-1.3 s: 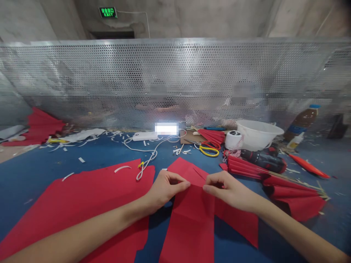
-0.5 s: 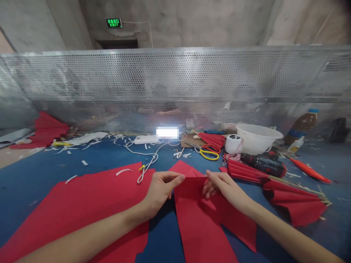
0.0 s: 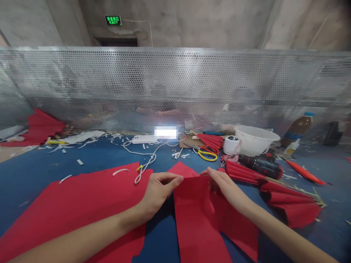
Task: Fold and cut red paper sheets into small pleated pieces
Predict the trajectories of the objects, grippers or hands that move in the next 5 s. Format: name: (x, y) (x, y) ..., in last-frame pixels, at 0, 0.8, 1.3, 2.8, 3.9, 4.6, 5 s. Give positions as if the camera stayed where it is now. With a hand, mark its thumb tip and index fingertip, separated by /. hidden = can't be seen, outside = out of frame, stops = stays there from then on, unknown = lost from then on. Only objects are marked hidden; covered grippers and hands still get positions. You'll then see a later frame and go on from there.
creased red paper strip: (197, 221) (190, 221) (192, 219) (201, 234) (196, 232) (192, 230) (191, 224)
left hand: (184, 177)/(184, 180) (183, 179)/(178, 168) (188, 182)/(190, 175) (190, 194)/(191, 197) (190, 188)/(186, 198) (187, 184)/(186, 194) (185, 178)/(183, 186)
right hand: (207, 169)/(206, 188) (202, 181)/(202, 165) (199, 185)/(194, 172) (195, 192)/(195, 197) (196, 188)/(197, 196) (195, 188)/(197, 197) (200, 181)/(201, 191)

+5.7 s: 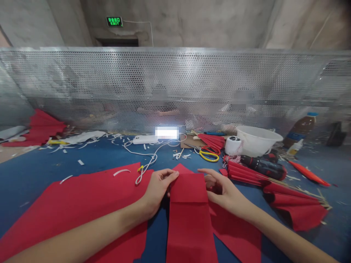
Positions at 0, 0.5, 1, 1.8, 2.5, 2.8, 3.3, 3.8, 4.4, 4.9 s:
creased red paper strip: (190, 221) (186, 222) (186, 223) (193, 217) (194, 223) (194, 230) (197, 230) (193, 238) (205, 236) (197, 237)
left hand: (181, 172)/(178, 180) (181, 173)/(179, 180) (183, 174)/(181, 180) (182, 174)/(173, 174) (189, 183)/(187, 177) (192, 192)/(194, 194) (193, 190)/(187, 203) (196, 201)/(187, 214) (193, 191)/(185, 202) (193, 199)/(191, 209)
right hand: (203, 190)/(197, 171) (206, 206)/(193, 180) (204, 196)/(195, 181) (203, 181)/(205, 183) (203, 179)/(201, 181) (199, 188)/(200, 195) (197, 187)/(201, 199) (196, 200)/(200, 210) (203, 191)/(211, 199) (198, 196)/(198, 203)

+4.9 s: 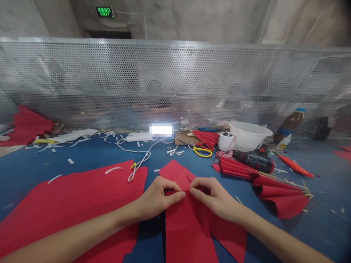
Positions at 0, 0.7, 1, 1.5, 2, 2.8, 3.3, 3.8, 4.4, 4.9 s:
creased red paper strip: (188, 230) (185, 230) (184, 227) (186, 229) (192, 228) (195, 233) (205, 229) (196, 204) (181, 218) (166, 242)
left hand: (184, 194)/(182, 204) (184, 187)/(184, 192) (185, 187)/(183, 193) (184, 189)/(183, 196) (185, 188)/(183, 196) (187, 189)/(183, 196) (186, 185)/(179, 193) (175, 169)/(168, 180) (182, 178)/(179, 184) (185, 217)/(176, 216)
right hand: (189, 191)/(190, 198) (185, 188)/(187, 198) (185, 185)/(185, 191) (187, 188)/(189, 195) (194, 185)/(198, 193) (186, 189)/(194, 200) (194, 184)/(200, 195) (206, 161)/(207, 171) (193, 172)/(193, 183) (184, 204)/(189, 201)

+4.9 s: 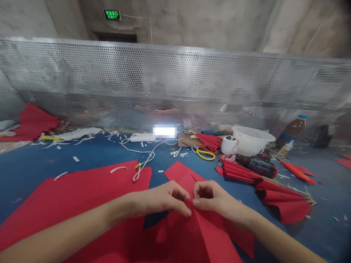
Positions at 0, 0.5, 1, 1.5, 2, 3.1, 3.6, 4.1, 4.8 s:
creased red paper strip: (173, 241) (167, 248) (167, 250) (162, 256) stops
left hand: (192, 217)/(183, 216) (192, 222)/(187, 224) (192, 221)/(192, 227) (189, 227)/(190, 232) (188, 225)/(190, 232) (191, 226)/(188, 227) (193, 229)/(187, 231) (192, 226)/(186, 228) (192, 226)/(187, 228)
right hand: (190, 205)/(195, 202) (196, 223)/(198, 221) (197, 223)/(201, 225) (196, 228)/(196, 233) (197, 229)/(196, 234) (199, 233)/(201, 230) (198, 230)/(200, 232) (198, 228)/(203, 232) (199, 227)/(207, 231)

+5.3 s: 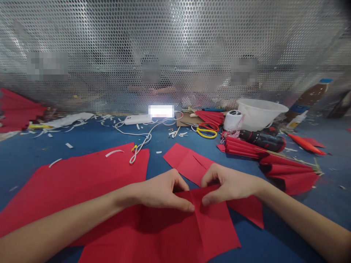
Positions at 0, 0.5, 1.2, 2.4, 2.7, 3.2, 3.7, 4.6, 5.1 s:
creased red paper strip: (162, 234) (161, 235) (161, 219) (161, 225) (161, 225) (162, 227) (162, 227) (160, 230) (159, 229)
left hand: (197, 212)/(186, 215) (198, 212)/(184, 214) (191, 195)/(183, 198) (193, 197)/(188, 203) (193, 197)/(188, 203) (194, 197)/(189, 203) (192, 196)/(186, 203) (193, 205)/(190, 205) (192, 204)/(191, 203)
right hand: (203, 208)/(212, 207) (204, 210)/(212, 211) (201, 186)/(202, 188) (197, 192)/(198, 199) (198, 195)/(198, 199) (197, 193)/(198, 200) (197, 193)/(198, 199) (199, 204)/(196, 206) (199, 201)/(190, 198)

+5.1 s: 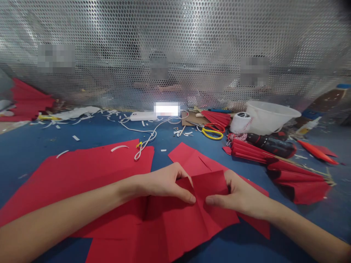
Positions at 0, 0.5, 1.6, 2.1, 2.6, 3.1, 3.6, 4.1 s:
creased red paper strip: (164, 227) (164, 227) (162, 222) (163, 220) (163, 218) (162, 219) (162, 217) (163, 216)
left hand: (198, 205)/(196, 204) (200, 207)/(197, 205) (199, 198)/(199, 196) (199, 195)/(198, 190) (198, 191)/(197, 189) (197, 198)/(197, 189) (199, 192)/(201, 177) (197, 189)/(198, 176)
right hand: (205, 202)/(195, 198) (206, 203)/(196, 197) (208, 199)/(203, 201) (209, 197)/(208, 202) (208, 192)/(206, 197) (207, 196)/(212, 202) (209, 192)/(211, 201) (210, 191)/(214, 203)

